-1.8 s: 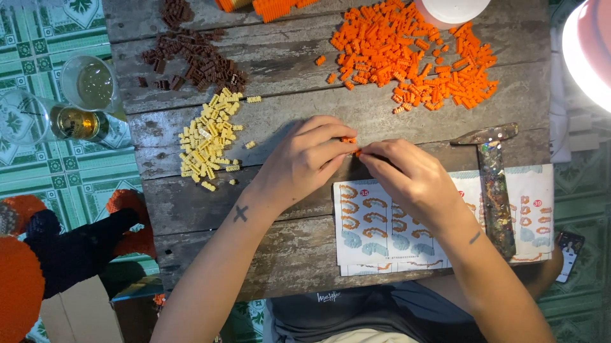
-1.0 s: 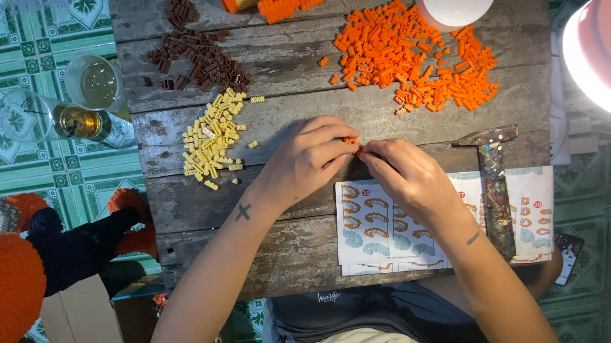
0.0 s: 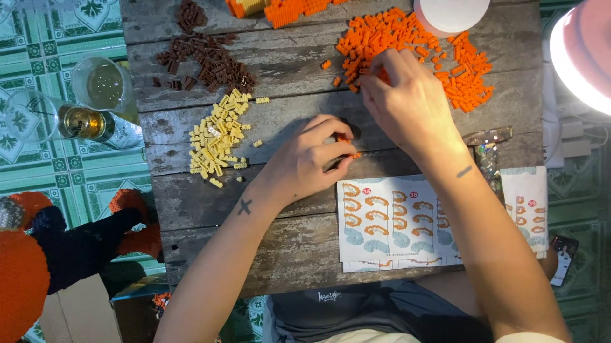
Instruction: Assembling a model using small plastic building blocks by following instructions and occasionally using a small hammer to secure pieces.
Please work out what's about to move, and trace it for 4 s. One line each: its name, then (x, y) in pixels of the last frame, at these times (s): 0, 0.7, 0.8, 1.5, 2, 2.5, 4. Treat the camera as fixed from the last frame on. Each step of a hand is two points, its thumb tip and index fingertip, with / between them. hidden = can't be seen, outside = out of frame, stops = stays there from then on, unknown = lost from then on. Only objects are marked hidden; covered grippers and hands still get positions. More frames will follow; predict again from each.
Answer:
curved orange block assembly: (347, 147) (351, 154) (350, 153) (352, 154) (352, 151) (351, 154) (352, 159)
small orange brick: hidden (374, 151) (370, 154) (360, 159) stops
right hand: (368, 81)/(376, 84) (385, 153)/(380, 155) (384, 153)/(377, 156) (371, 159)/(370, 162) (370, 161)/(366, 161) (371, 162)/(373, 166) (368, 159)/(368, 161)

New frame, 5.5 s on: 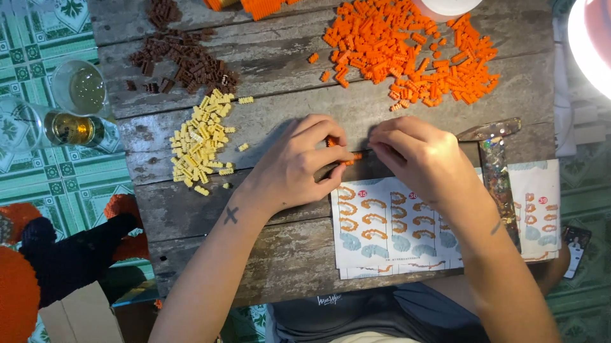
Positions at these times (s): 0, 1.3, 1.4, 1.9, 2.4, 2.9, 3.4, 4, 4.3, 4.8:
curved orange block assembly: (344, 154) (352, 144) (352, 145) (351, 145) (352, 145) (349, 143) (343, 152) (338, 154) (333, 156) (337, 162)
right hand: (374, 144)/(377, 144) (364, 165)/(367, 163) (362, 170)/(366, 168) (362, 167)/(363, 164) (362, 167)/(366, 168) (362, 167)/(363, 165) (406, 110)/(395, 92) (374, 83)/(357, 73) (353, 76)/(352, 70) (384, 143)/(375, 137)

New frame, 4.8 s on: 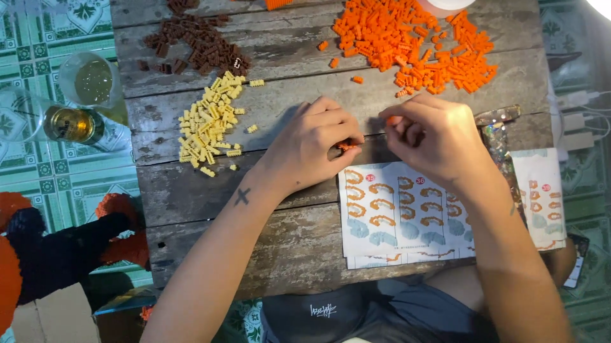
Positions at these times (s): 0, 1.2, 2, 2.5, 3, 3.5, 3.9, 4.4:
curved orange block assembly: (345, 147) (357, 143) (358, 141) (358, 141) (358, 141) (366, 138) (397, 147) (386, 148)
small orange brick: (391, 121) hidden (374, 125) (370, 128) (370, 126) hidden hidden hidden
left hand: (359, 148)/(356, 143) (360, 147)/(363, 139) (362, 147)/(366, 137) (362, 147)/(364, 136) (362, 146)/(363, 136) (379, 150)/(375, 133) (397, 150)/(406, 138) (383, 55)/(382, 53)
right hand: (391, 127)/(383, 121) (385, 134)/(383, 125) (377, 135)/(379, 131) (373, 136)/(374, 135) (374, 139)/(372, 133) (425, 109)/(421, 99) (423, 88)/(429, 76) (419, 85)/(422, 78)

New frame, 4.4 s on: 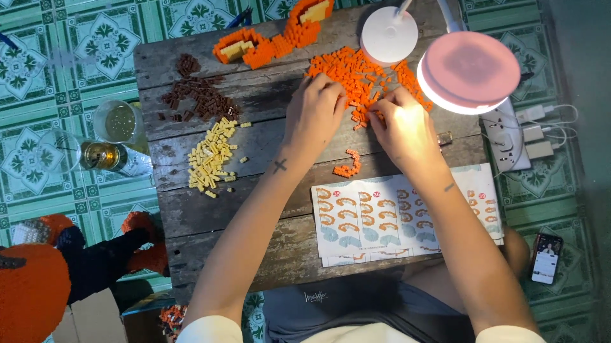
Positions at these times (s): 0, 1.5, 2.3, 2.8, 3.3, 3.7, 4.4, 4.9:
left hand: (343, 97)/(343, 94) (318, 147)/(319, 147) stops
right hand: (374, 117)/(376, 112) (336, 153)/(333, 149) (332, 148)/(329, 146) (332, 150)/(332, 150) (332, 116)/(327, 112) (340, 130)/(338, 127) (338, 150)/(338, 149) (342, 151)/(340, 147)

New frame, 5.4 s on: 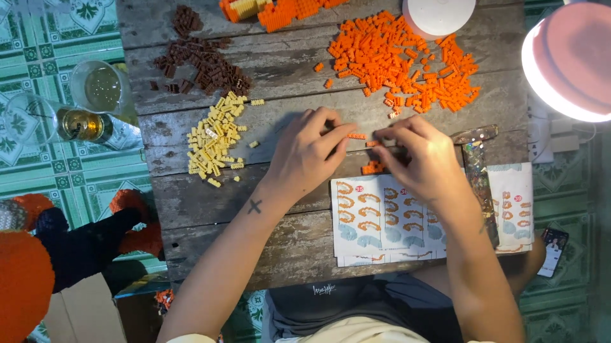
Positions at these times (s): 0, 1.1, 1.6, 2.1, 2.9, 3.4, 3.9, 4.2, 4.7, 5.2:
curved orange block assembly: (375, 160) (377, 143) (374, 145) (375, 146) (378, 150) (379, 150) (385, 158) (407, 150) (403, 157) (402, 167)
short orange block strip: (356, 135) (348, 140) (346, 141) (345, 141) (346, 143) (350, 144) (370, 140) (380, 131) (377, 138) (379, 139)
left hand: (345, 135)/(351, 131) (364, 141)/(371, 133) (362, 139)/(369, 129) (362, 140)/(369, 130) (364, 143)/(371, 134) (369, 145)/(377, 137) (362, 140)/(364, 131) (336, 118)/(343, 111) (353, 86)/(358, 81) (353, 111)/(354, 114)
right hand: (379, 146)/(380, 137) (374, 145)/(383, 136) (372, 146)/(380, 135) (371, 145)/(378, 135) (366, 141)/(375, 129) (368, 145)/(374, 130) (375, 145)/(376, 136) (397, 139)/(396, 133) (398, 153)/(400, 141) (382, 95)/(386, 84)

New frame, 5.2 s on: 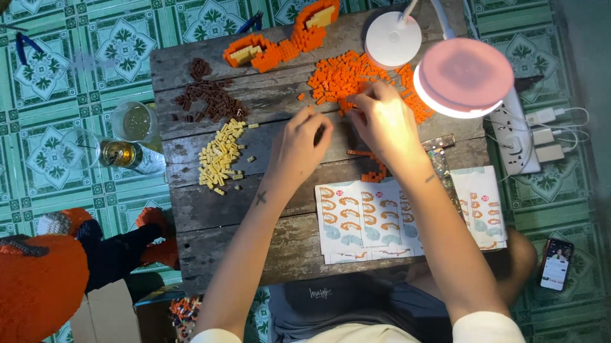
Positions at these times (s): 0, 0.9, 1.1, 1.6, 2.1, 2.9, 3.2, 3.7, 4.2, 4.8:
small orange brick: hidden (331, 123) (328, 122) (330, 119) (328, 118) (330, 119) (335, 115) (345, 106) (349, 103) hidden
left hand: (328, 128)/(329, 130) (319, 123)/(325, 115) (318, 124)/(325, 116) (316, 121)/(322, 116) (316, 122)/(322, 117) (318, 123)/(323, 119) (316, 122)/(322, 118) (322, 125)/(319, 124) (319, 125)/(324, 119) (334, 137)/(331, 132)
right hand: (353, 114)/(355, 106) (329, 129)/(324, 116) (328, 129)/(323, 115) (332, 123)/(330, 113) (329, 127)/(334, 120) (329, 126)/(331, 116) (337, 122)/(331, 113) (347, 112)/(342, 104) (350, 108)/(345, 102) (355, 113)/(347, 110)

